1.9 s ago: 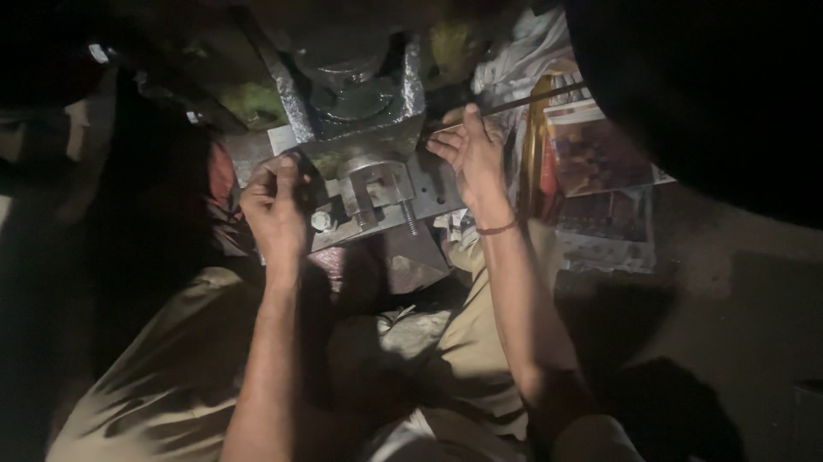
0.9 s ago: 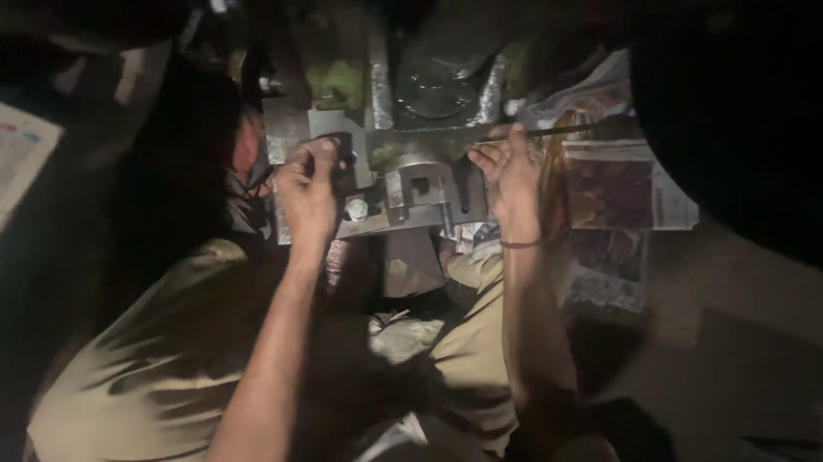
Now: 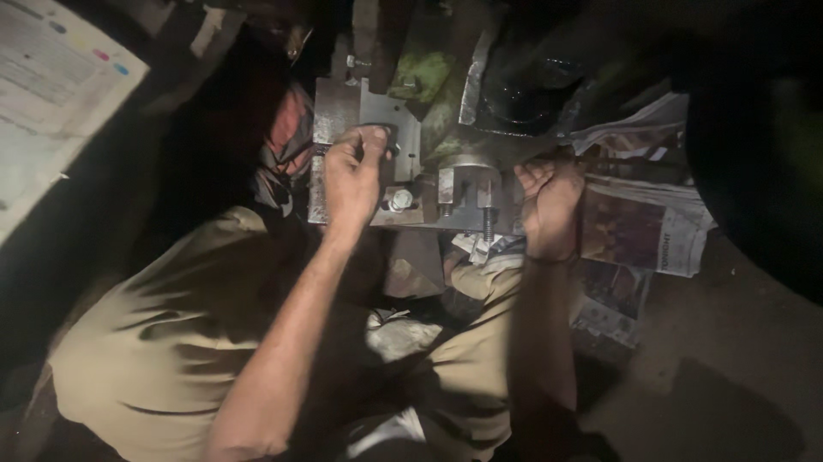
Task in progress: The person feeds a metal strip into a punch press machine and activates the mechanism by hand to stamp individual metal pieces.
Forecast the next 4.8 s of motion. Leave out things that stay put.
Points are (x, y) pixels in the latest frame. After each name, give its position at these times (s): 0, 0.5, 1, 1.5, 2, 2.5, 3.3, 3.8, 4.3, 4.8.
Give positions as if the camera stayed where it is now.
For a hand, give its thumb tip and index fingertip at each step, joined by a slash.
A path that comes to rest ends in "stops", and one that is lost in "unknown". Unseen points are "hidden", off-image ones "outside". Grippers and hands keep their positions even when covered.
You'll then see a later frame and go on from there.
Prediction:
long brass strip: (594, 159) (603, 159) (594, 162) (594, 163) (602, 161) (598, 163) (603, 157) (572, 156) (545, 154) (560, 155)
left hand: (380, 132)/(385, 146) (378, 133)/(386, 140) (375, 133)/(385, 143) (375, 134)/(384, 142) (374, 133)/(383, 148) (375, 134)/(385, 139) (381, 133)/(388, 142) (410, 138)/(405, 153) (407, 135)/(403, 152) (410, 138)/(410, 152)
right hand: (563, 154)/(556, 165) (576, 145)/(563, 163) (563, 152)/(557, 167) (584, 158)/(564, 170) (570, 160)/(563, 151) (580, 155)/(567, 146) (581, 163)/(572, 146) (551, 153)/(560, 135) (572, 141)/(545, 142) (576, 148)/(550, 149)

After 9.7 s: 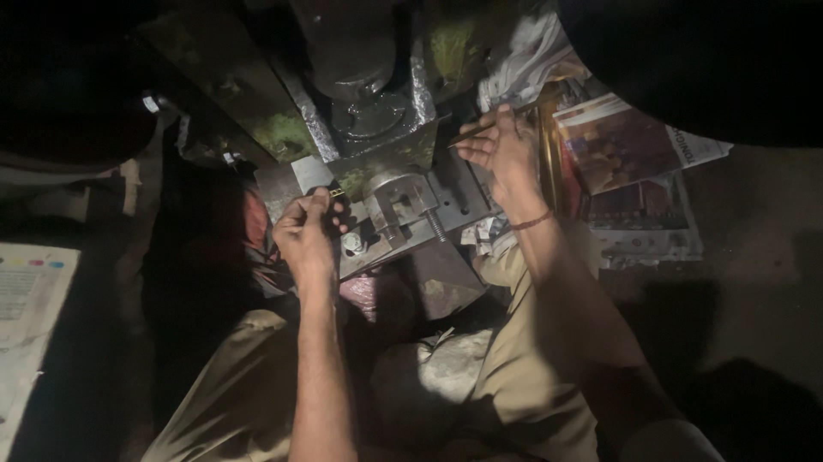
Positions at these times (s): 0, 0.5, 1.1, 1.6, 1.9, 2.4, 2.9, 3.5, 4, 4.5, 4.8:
left hand: (321, 191)/(329, 204) (331, 189)/(342, 197) (332, 189)/(346, 193) (328, 189)/(343, 194) (327, 189)/(343, 205) (338, 190)/(352, 199) (331, 190)/(350, 203) (326, 189)/(345, 197) (336, 185)/(351, 195) (330, 188)/(347, 200) (327, 186)/(344, 193)

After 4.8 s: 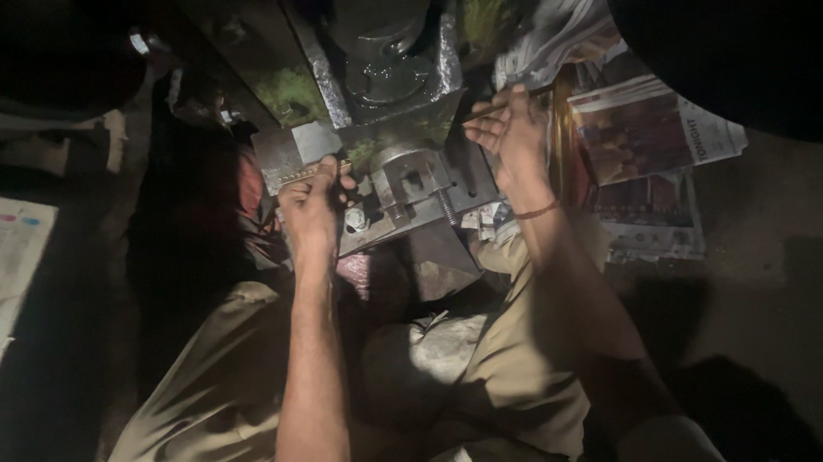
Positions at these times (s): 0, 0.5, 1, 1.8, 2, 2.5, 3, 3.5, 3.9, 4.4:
long brass strip: (473, 117) (476, 117) (476, 117) (316, 171) (312, 173) (317, 172) stops
left hand: (329, 159)/(346, 167) (340, 157)/(354, 171) (346, 153)/(362, 171) (330, 158)/(347, 167) (327, 156)/(344, 166) (337, 156)/(354, 168) (329, 159)/(350, 179) (328, 164)/(346, 173) (338, 161)/(355, 172) (337, 161)/(354, 180)

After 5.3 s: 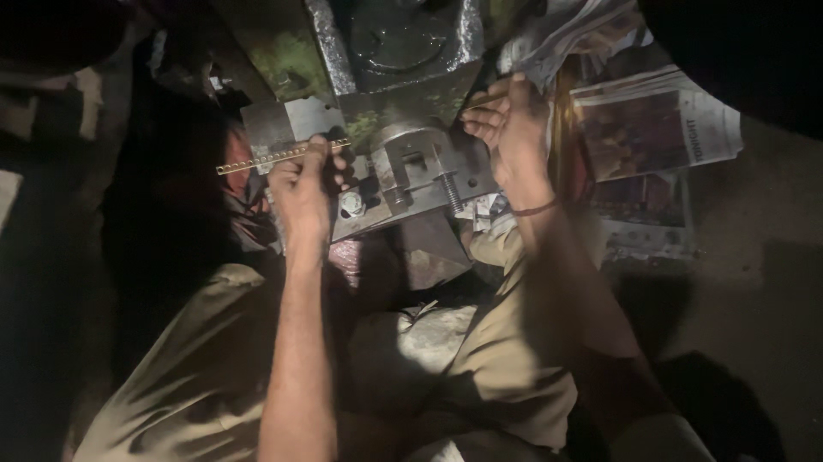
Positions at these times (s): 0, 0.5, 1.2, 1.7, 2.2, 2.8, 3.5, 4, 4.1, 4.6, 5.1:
long brass strip: (301, 153) (301, 150) (297, 150) (292, 150) (293, 145) (293, 148) (287, 150) (290, 149) (285, 151) (285, 150) (278, 152)
right hand: (525, 75)/(498, 89) (519, 73)/(495, 89) (519, 71)/(490, 84) (509, 77)/(486, 92) (512, 71)/(489, 82) (514, 81)/(493, 90) (497, 88)/(488, 88) (493, 85)/(482, 86) (489, 90)/(475, 89) (491, 89)/(482, 115) (480, 91)/(463, 90)

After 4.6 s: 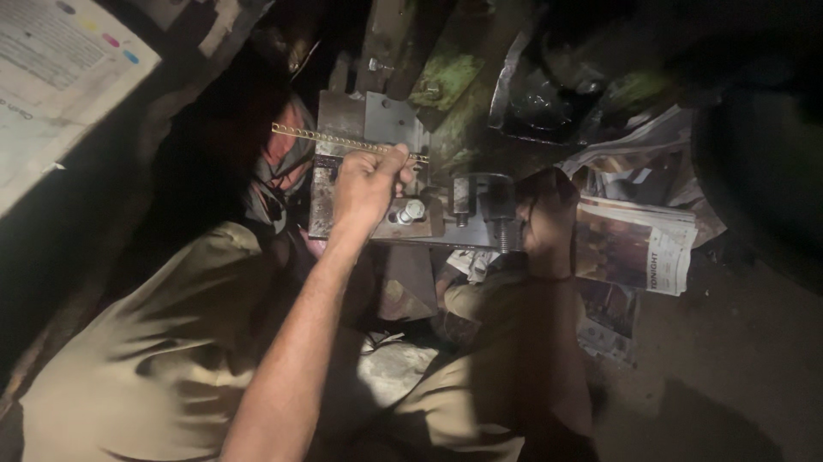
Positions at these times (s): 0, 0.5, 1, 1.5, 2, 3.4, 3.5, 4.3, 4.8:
long brass strip: (360, 145) (355, 145) (339, 143) (339, 136) (323, 131) (324, 133) (320, 129) (316, 125) (311, 128)
right hand: (547, 168)/(532, 185) (542, 166)/(526, 159) (574, 170)/(533, 162) (529, 156)/(521, 168) (526, 162)/(515, 175) (521, 162)/(516, 172) (519, 161)/(517, 173) (515, 164)/(511, 170) (510, 161)/(510, 170)

